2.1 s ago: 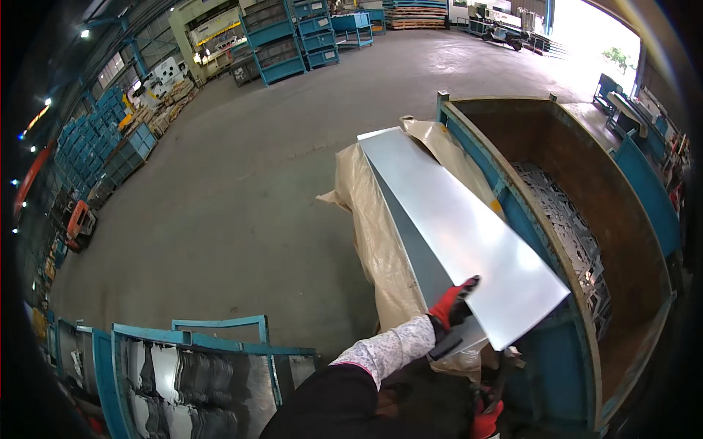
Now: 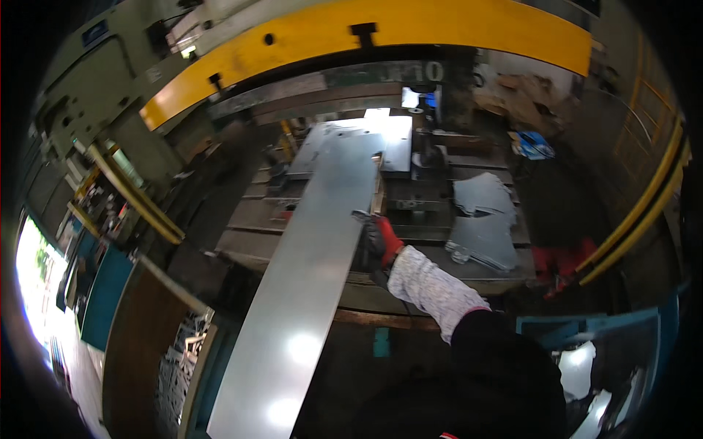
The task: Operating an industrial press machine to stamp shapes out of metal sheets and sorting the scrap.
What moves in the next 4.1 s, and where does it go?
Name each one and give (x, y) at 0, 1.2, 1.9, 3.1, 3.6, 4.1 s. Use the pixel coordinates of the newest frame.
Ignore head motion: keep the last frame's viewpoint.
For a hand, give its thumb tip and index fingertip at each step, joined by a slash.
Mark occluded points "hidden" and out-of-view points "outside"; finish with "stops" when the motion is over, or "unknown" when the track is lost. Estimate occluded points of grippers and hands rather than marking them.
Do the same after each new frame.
long metal sheet: (305, 274) (312, 250) (316, 237) (321, 231) (321, 268) (320, 274)
metal gripping pliers: (378, 189) (347, 246) (338, 249) (356, 225) (364, 257) (359, 166)
left hand: outside/(275, 434) outside (279, 422)/(281, 415) (274, 403)/(273, 395) outside outside
right hand: (366, 218)/(358, 218) (338, 284)/(346, 293) (331, 287)/(340, 299) (339, 259)/(339, 265) (354, 291)/(357, 298) (358, 187)/(357, 192)

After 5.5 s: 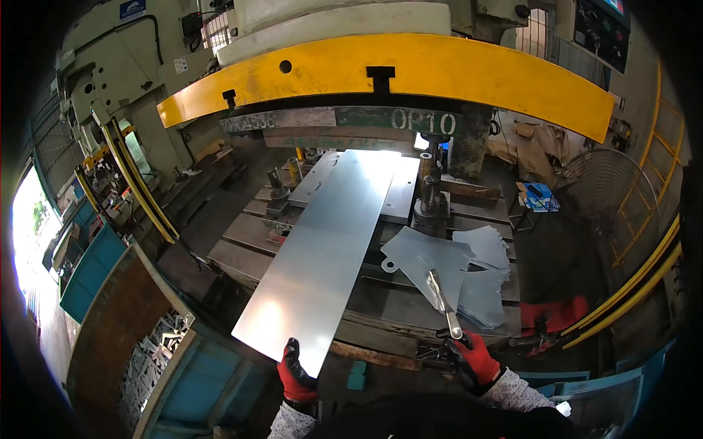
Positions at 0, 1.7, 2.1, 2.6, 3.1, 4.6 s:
long metal sheet: (324, 247) (315, 270) (317, 245) (326, 259) (329, 261) (348, 198)
metal gripping pliers: (444, 304) (488, 322) (503, 302) (396, 241) (365, 201) (497, 322)
stamped metal blank: (426, 259) (475, 291) (475, 291) (475, 291) hidden hidden
stamped metal blank: hidden hidden hidden (362, 175) (355, 180) (477, 285)
left hand: (300, 355)/(299, 344) (282, 333)/(289, 320) (293, 332)/(282, 318) (316, 358)/(316, 347) (329, 370)/(327, 361) (350, 238)/(352, 241)
right hand: (452, 344)/(450, 336) (503, 344)/(505, 334) (504, 324)/(493, 315) (407, 273)/(405, 269) (368, 218)/(369, 223) (497, 359)/(498, 350)

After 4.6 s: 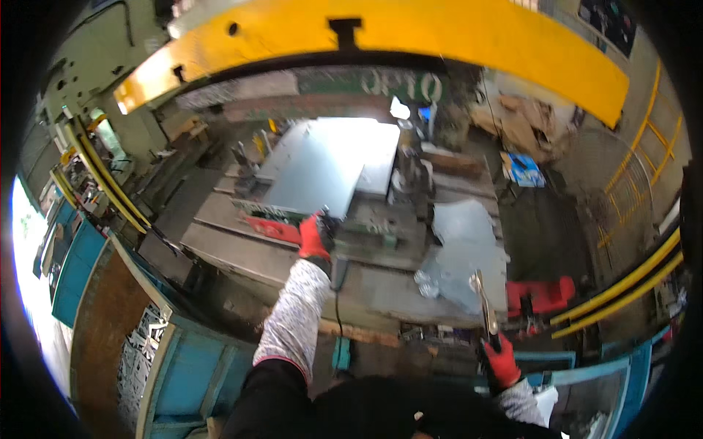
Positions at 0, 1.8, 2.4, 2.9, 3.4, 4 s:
long metal sheet: (322, 170) (313, 158) (310, 212) (308, 212) (313, 190) (260, 241)
metal gripping pliers: (484, 305) (468, 310) (338, 185) (401, 235) (482, 299) (472, 261)
stamped metal blank: (464, 267) (447, 275) (447, 275) (447, 275) hidden hidden
stamped metal blank: hidden (341, 131) (329, 169) (356, 207) (464, 275) (450, 277)
left hand: (324, 213)/(328, 216) (334, 181)/(334, 174) (332, 256)/(325, 240) (304, 242)/(308, 233) (295, 227)/(295, 214) (204, 344)/(199, 327)
right hand: (484, 344)/(486, 335) (471, 355)/(473, 345) (347, 205)/(347, 208) (427, 288)/(420, 276) (497, 336)/(497, 321) (483, 296)/(487, 283)

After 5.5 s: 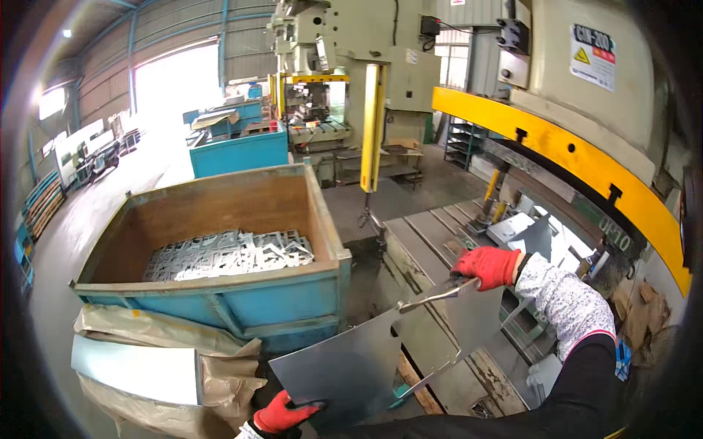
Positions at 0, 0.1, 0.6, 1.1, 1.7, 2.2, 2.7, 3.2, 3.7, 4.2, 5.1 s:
long metal sheet: (401, 340) (369, 349) (230, 174) (272, 197) (351, 290) (446, 299) (468, 288) (479, 289) (478, 286) (460, 293) (465, 301)
metal gripping pliers: (437, 295) (411, 305) (283, 52) (407, 51) (455, 292) (522, 313) (501, 327) (510, 306) (512, 303) (508, 304) (518, 310)
left hand: (318, 409)/(318, 394) (281, 405)/(281, 392) (220, 376)/(227, 369) (246, 361)/(258, 347) (213, 366)/(229, 367) (244, 381)/(253, 381) unknown
right hand: (471, 284)/(453, 270) (453, 293)/(436, 282) (306, 114)/(312, 113) (398, 88)/(387, 97) (420, 301)/(417, 307) (499, 320)/(494, 319) (486, 349)/(481, 347) (491, 320)/(488, 330) (492, 318)/(491, 326) (490, 322)/(487, 328) (497, 318)/(492, 323)

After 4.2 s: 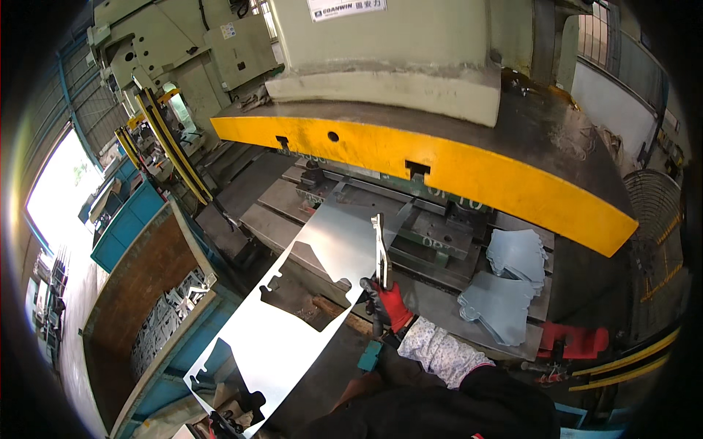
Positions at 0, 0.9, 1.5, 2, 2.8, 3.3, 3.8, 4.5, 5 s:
long metal sheet: (313, 269) (330, 270) (340, 265) (351, 255) (363, 223) (374, 218) (363, 220) (353, 218) (357, 217)
metal gripping pliers: (381, 250) (394, 254) (408, 187) (403, 202) (513, 324) (498, 330) (495, 330) (495, 331) (488, 330)
stamped metal blank: hidden (395, 165) (395, 165) (391, 170) (503, 291) (498, 300) stops
right hand: (367, 281)/(369, 288) (370, 277)/(369, 283) (398, 205)/(394, 211) (406, 236)/(407, 229) (504, 363)/(506, 352) (496, 357)/(487, 354) (492, 359)/(482, 356) (490, 360)/(482, 356) (484, 360)/(477, 356)

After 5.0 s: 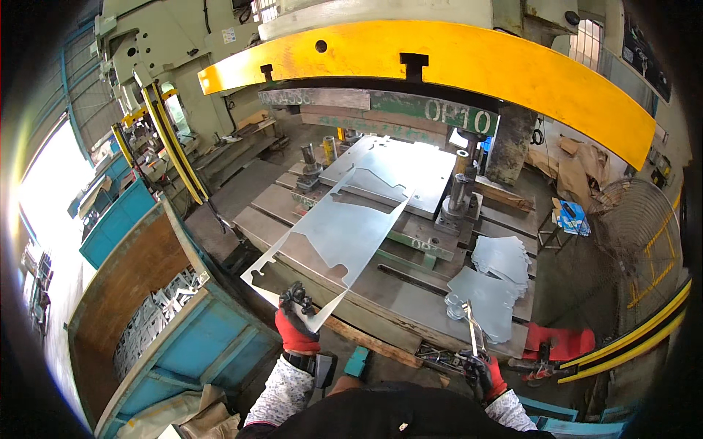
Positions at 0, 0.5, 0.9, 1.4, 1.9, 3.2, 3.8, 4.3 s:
long metal sheet: (349, 219) (332, 235) (339, 238) (336, 233) (339, 231) (344, 245) (336, 252) (331, 254)
metal gripping pliers: (475, 329) (468, 328) (469, 332) (474, 327) (457, 330) (427, 309) (386, 209) (370, 232)
small metal scrap piece: hidden hidden hidden hidden hidden hidden (349, 188) (320, 214)
left hand: (282, 294)/(294, 293) (286, 300)/(300, 293) (286, 299)/(301, 290) (290, 301)/(303, 293) (290, 303)/(304, 296) (283, 332)/(300, 328) (286, 335)/(303, 331) (281, 335)/(297, 331)
right hand: (473, 358)/(465, 354) (472, 355)/(465, 354) (480, 352)/(463, 357) (487, 352)/(472, 350) (467, 356)/(468, 365) (439, 346)/(433, 344) (391, 234)/(393, 240) (397, 257)/(386, 263)

